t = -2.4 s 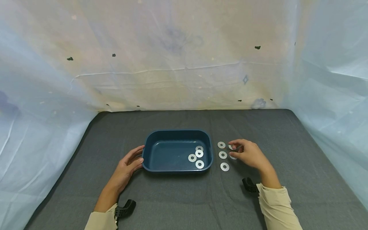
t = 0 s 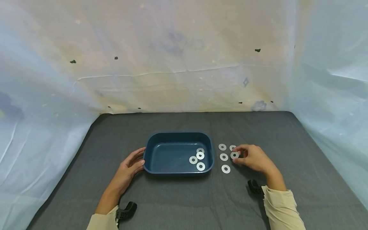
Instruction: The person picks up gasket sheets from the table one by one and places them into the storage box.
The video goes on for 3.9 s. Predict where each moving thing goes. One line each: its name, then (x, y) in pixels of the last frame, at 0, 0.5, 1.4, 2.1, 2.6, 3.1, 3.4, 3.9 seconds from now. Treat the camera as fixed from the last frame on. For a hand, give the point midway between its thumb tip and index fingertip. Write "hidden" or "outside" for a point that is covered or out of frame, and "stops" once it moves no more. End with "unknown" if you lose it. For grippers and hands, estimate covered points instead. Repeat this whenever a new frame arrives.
silver metal ring gasket: (235, 155) (234, 152) (233, 149) (229, 148) (226, 147) (222, 146) (220, 146) (213, 149)
right hand: (231, 156) (231, 153) (229, 151) (226, 150) (222, 149) (219, 149) (216, 149) (209, 151)

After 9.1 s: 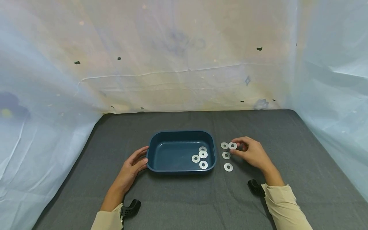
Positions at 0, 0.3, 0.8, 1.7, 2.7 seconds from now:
silver metal ring gasket: (232, 146) (230, 145) (229, 146) (224, 146) (216, 147)
right hand: (229, 148) (227, 147) (226, 148) (221, 149) (213, 149)

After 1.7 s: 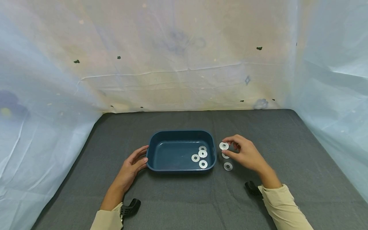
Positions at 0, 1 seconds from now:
silver metal ring gasket: (224, 146) (216, 146)
right hand: (221, 149) (212, 149)

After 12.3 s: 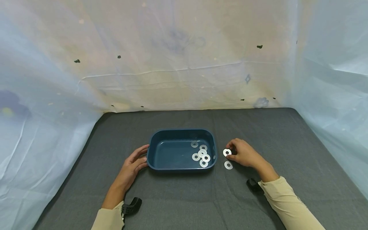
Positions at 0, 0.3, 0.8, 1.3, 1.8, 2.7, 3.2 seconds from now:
silver metal ring gasket: (227, 153) (227, 153) (228, 154) (228, 153) (227, 148) (223, 141) (216, 140)
right hand: (225, 153) (224, 154) (225, 155) (224, 155) (223, 150) (219, 143) (213, 142)

